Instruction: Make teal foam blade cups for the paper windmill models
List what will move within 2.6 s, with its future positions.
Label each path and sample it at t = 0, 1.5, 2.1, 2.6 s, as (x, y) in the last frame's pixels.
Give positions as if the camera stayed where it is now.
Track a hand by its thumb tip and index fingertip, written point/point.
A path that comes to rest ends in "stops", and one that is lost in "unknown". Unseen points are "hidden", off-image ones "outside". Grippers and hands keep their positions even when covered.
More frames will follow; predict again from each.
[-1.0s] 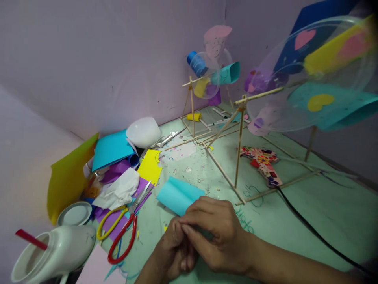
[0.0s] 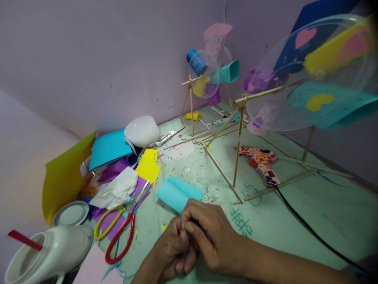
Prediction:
left hand: (187, 231)/(200, 246) (186, 235)/(203, 261) (171, 218)/(172, 222) (150, 200)/(144, 219)
right hand: (188, 225)/(185, 235) (192, 233)/(184, 236) (205, 215)/(213, 226) (196, 191)/(197, 200)

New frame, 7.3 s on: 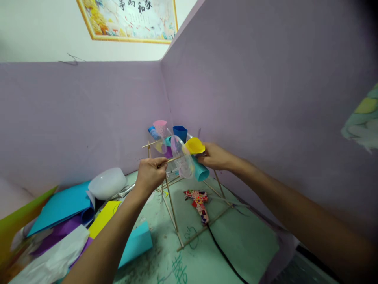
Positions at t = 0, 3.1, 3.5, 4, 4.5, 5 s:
teal foam sheet: (136, 244) (129, 247) (124, 264) (99, 263) (113, 275) (128, 237)
left hand: (166, 164)/(171, 164) (92, 263)/(93, 256) (89, 283)/(103, 252) (78, 265)/(77, 269) (94, 269)/(90, 278) (45, 279)/(77, 249)
right hand: (200, 160)/(190, 158) (134, 241)/(142, 234) (139, 246)/(135, 240) (135, 230)/(132, 231) (126, 265)/(123, 258) (134, 248)/(132, 239)

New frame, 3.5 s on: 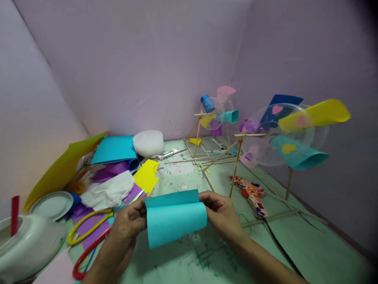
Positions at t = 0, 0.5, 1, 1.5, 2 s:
teal foam sheet: (175, 219) (148, 206) (170, 220) (187, 196) (196, 186)
left hand: (153, 223)/(161, 201) (136, 202)/(135, 205) (148, 211)/(143, 216) (121, 205)/(137, 189) (98, 194)/(93, 189)
right hand: (195, 209)/(190, 202) (205, 195)/(192, 193) (192, 223)/(184, 215) (200, 211)/(193, 201) (201, 205)/(202, 192)

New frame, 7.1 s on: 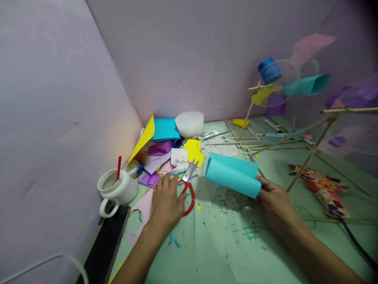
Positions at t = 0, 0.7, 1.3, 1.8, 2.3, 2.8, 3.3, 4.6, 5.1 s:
teal foam sheet: (233, 174) (221, 185) (189, 173) (174, 172) (213, 196) (225, 181) (212, 191) (240, 179) (235, 181)
red and yellow scissors: (185, 188) (167, 163) (173, 163) (173, 163) (173, 163) (173, 163) (173, 163) (173, 163) (172, 158)
crumpled white tissue: (180, 160) (176, 151) (185, 148) stops
small yellow cut foam sheet: (194, 151) (189, 150) (208, 164) stops
left hand: (182, 194)/(180, 178) (176, 166)/(177, 165) (181, 178)/(178, 178) (158, 175)/(158, 174) (205, 197)/(204, 185) (192, 179)/(190, 177) (209, 192)/(207, 203) (157, 175)/(158, 171) (171, 165)/(164, 167)
right hand: (245, 188)/(243, 182) (239, 196)/(233, 189) (245, 182)/(242, 175) (252, 178)/(250, 175) (235, 193)/(230, 189) (252, 191)/(250, 189) (236, 210)/(229, 212) (242, 187)/(234, 176) (242, 189)/(231, 178)

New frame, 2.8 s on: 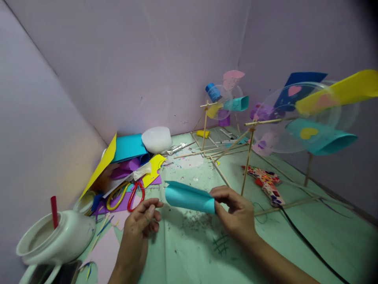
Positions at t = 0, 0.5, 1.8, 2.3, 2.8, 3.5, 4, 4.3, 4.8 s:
teal foam sheet: (189, 197) (177, 213) (204, 191) (199, 194) (201, 192) (198, 205) (192, 211) (183, 198) (206, 184)
red and yellow scissors: (130, 190) (130, 190) (130, 190) (128, 185) (131, 188) (140, 198) (151, 215) (152, 217) (166, 217)
crumpled white tissue: (142, 171) (142, 171) (142, 171) (142, 171) (149, 170) (157, 170) stops
left hand: (156, 204)/(156, 201) (173, 216)/(174, 228) (119, 206)/(121, 201) (137, 189)/(129, 193) unknown
right hand: (213, 202)/(210, 200) (201, 228)/(193, 233) (206, 199)/(199, 189) (206, 201)/(197, 191) (207, 202)/(197, 188) (202, 201)/(193, 200) (204, 202)/(191, 200) (220, 197)/(196, 197) (213, 187)/(200, 187)

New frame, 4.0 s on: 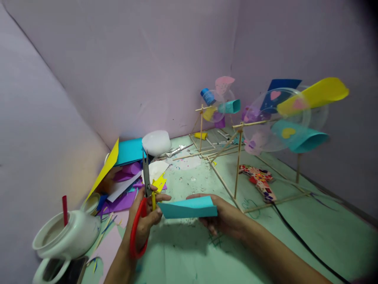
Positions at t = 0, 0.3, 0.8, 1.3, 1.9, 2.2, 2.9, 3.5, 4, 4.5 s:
teal foam sheet: (188, 208) (179, 196) (199, 182) (209, 174) (203, 177) (203, 176) (204, 177) (202, 178) (198, 181) (195, 188)
red and yellow scissors: (146, 205) (146, 206) (158, 208) (168, 212) (178, 216) (178, 214) (177, 211) (176, 210) (171, 210) (173, 210)
left hand: (164, 207)/(154, 190) (164, 201)/(156, 191) (172, 203)/(165, 194) unknown
right hand: (199, 199)/(187, 199) (209, 193)/(191, 194) (205, 184)/(195, 185) (212, 176)/(206, 173) (207, 183)/(204, 180) (207, 183)/(203, 180) (208, 183)/(203, 179) (206, 185)/(200, 180) (215, 179)/(220, 164) (209, 186)/(211, 180)

